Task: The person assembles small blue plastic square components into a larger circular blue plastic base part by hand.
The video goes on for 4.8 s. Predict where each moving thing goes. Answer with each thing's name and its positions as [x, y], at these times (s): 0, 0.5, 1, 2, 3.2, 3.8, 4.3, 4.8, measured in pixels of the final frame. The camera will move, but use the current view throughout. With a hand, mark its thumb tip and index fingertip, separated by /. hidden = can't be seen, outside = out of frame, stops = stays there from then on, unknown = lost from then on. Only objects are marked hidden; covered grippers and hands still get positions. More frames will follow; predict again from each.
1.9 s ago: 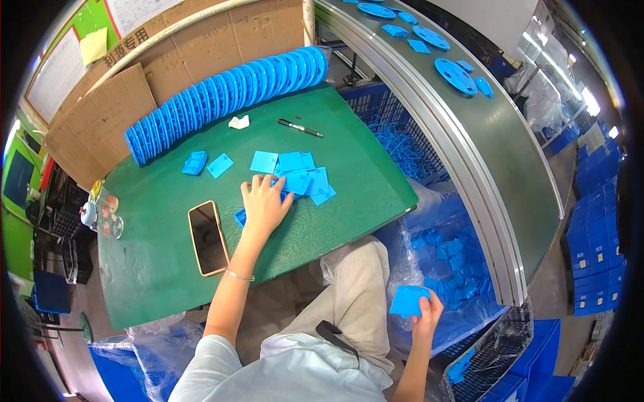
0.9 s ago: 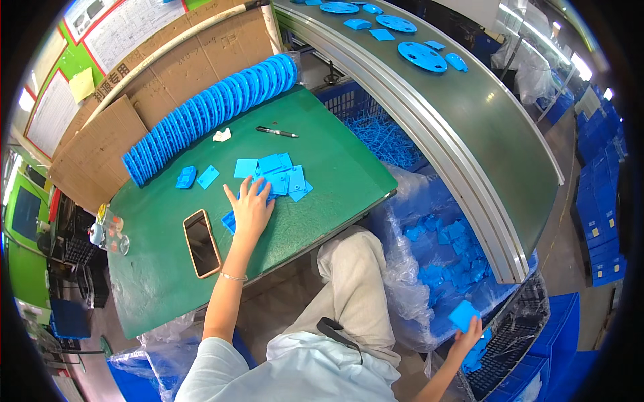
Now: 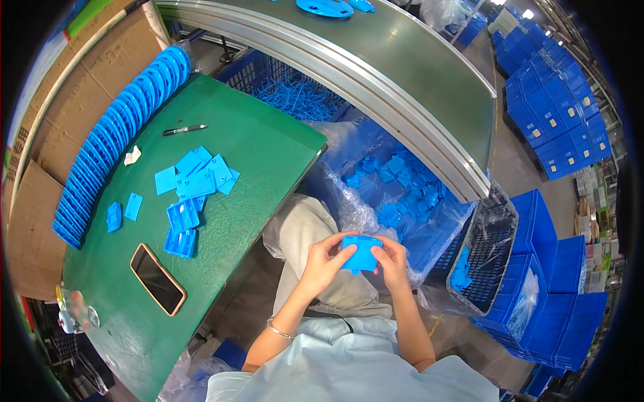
blue square plastic box with lid: [360, 252] [446, 238] hidden hidden hidden hidden hidden hidden
blue square plastic compartment tray: [183, 215] [183, 215] [183, 215] [229, 266] [261, 243] [269, 253] [298, 255] [350, 265]
flat blue plastic lid: [199, 183] [199, 183] [199, 183] [201, 182] [271, 242] [269, 252] [297, 254] [350, 264]
left hand: [353, 249]/[354, 235] [322, 251]/[326, 255] [180, 225]/[158, 224] [200, 272]/[217, 252] [267, 256]/[256, 228] [259, 259]/[264, 237] [290, 263]/[297, 242] [343, 269]/[336, 262]
right hand: [371, 247]/[365, 242] [449, 247]/[450, 244] [459, 253]/[460, 252] [208, 187]/[206, 172] [277, 267]/[267, 243] [268, 249]/[264, 227] [301, 244]/[291, 235] [363, 255]/[353, 246]

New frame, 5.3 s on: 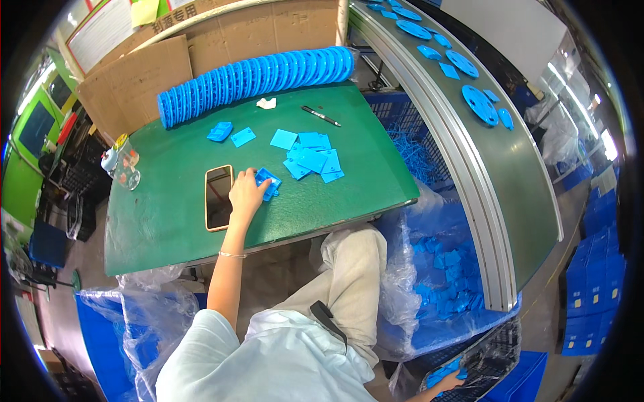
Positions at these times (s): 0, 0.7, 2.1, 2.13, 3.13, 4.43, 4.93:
blue square plastic compartment tray: [267, 184] [301, 266] [333, 242] [332, 242] [313, 234] [407, 317] hidden
flat blue plastic lid: [311, 160] [303, 154] [351, 240] [350, 240] [312, 229] [414, 315] hidden
left hand: [261, 183]/[247, 173] [284, 257]/[291, 250] [320, 235]/[335, 215] [318, 234]/[334, 215] [313, 250]/[320, 215] [395, 314]/[397, 305] [308, 190]/[305, 175]
right hand: [461, 369]/[465, 375] [298, 158]/[321, 156] [349, 247]/[359, 225] [345, 254]/[355, 227] [317, 255]/[321, 226] [428, 318]/[424, 314] [451, 343]/[452, 339]

